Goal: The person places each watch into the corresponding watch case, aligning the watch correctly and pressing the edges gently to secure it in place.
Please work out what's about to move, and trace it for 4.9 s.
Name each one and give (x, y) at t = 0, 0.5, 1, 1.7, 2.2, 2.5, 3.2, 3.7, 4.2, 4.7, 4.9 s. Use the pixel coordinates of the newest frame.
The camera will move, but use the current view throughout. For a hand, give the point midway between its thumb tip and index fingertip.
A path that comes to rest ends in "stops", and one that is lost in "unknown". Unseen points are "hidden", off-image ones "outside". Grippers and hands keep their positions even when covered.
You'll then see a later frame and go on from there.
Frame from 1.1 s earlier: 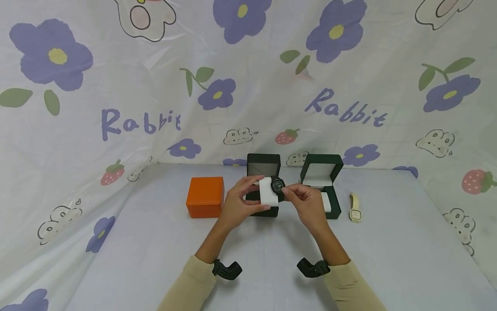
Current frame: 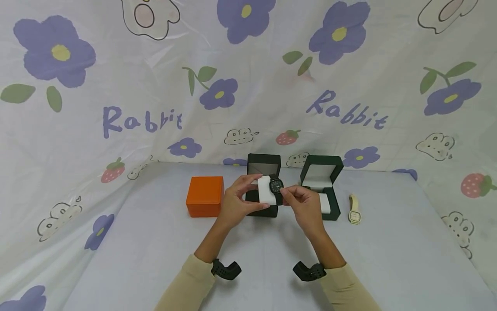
black wristwatch: (276, 186) (275, 185) (273, 184) (278, 191) (278, 191) (277, 191) (273, 192) (275, 192) (275, 195) (275, 197) (275, 199)
right hand: (282, 188) (280, 189) (282, 186) (278, 193) (277, 193) (277, 192) (277, 191) (276, 189) (276, 193) stops

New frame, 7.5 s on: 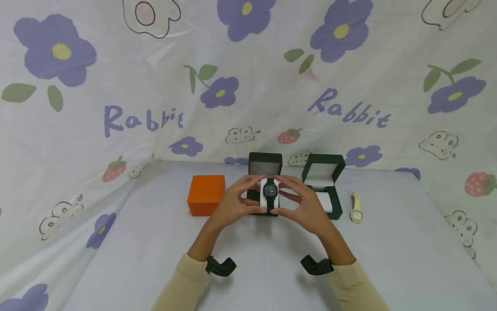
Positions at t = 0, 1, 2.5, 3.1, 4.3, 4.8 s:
black wristwatch: (270, 191) (265, 188) (263, 190) (263, 193) stops
white watch pillow: (269, 194) (265, 192) (263, 194) (262, 196) (261, 200) (261, 200)
left hand: (268, 189) (264, 186) (263, 189) (262, 190) (254, 192) (255, 193)
right hand: (275, 190) (271, 187) (269, 190) (268, 191) (277, 150) (270, 153)

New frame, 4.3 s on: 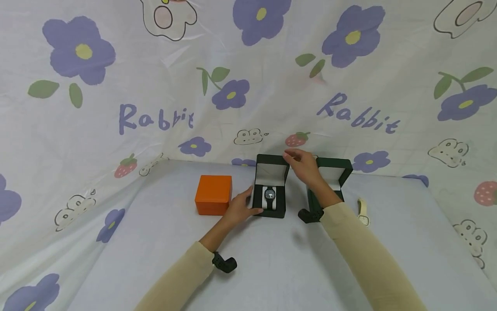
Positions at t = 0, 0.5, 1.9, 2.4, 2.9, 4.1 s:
right hand: (285, 153) (278, 156) (276, 172) (276, 174) (276, 178) (275, 187)

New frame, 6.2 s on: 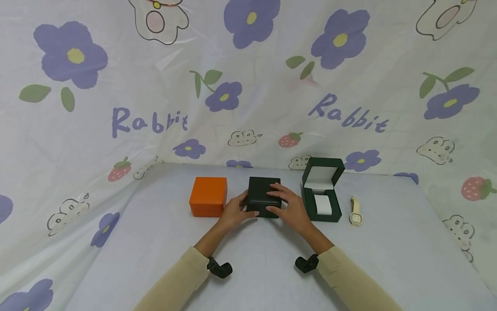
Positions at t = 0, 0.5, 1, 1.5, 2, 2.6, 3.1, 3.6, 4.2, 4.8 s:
left hand: (258, 196) (255, 190) (263, 186) (281, 189) (299, 193) (308, 194) (315, 195) (317, 197) (317, 198) (315, 203)
right hand: (269, 197) (271, 192) (287, 187) (308, 189) (329, 190) (351, 189) (359, 194) (356, 207) (349, 210) (348, 209)

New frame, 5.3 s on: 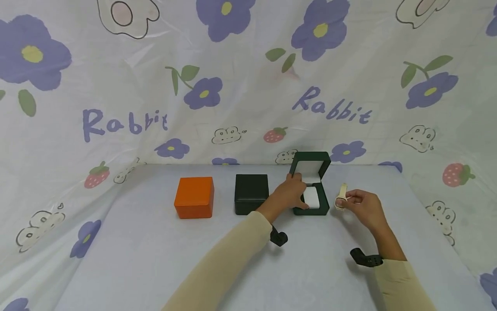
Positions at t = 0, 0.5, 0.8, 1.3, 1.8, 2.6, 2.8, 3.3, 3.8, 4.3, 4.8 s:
white watch pillow: (311, 197) (312, 196) (312, 195) (315, 196) (315, 194) (305, 195) (301, 198) (288, 200) (280, 198) (273, 195) (272, 194)
cream wristwatch: (341, 201) (338, 200) (338, 198) (335, 199) (334, 200) (323, 198) (314, 201) (294, 202) (284, 201) (274, 198) (273, 197)
left hand: (303, 198) (305, 192) (307, 191) (310, 191) (310, 190) (299, 189) (295, 191) (284, 193) (278, 192) (272, 189) (271, 190)
right hand: (336, 195) (334, 192) (334, 191) (332, 191) (331, 190) (321, 185) (315, 187) (298, 189) (290, 190) (285, 193) (284, 192)

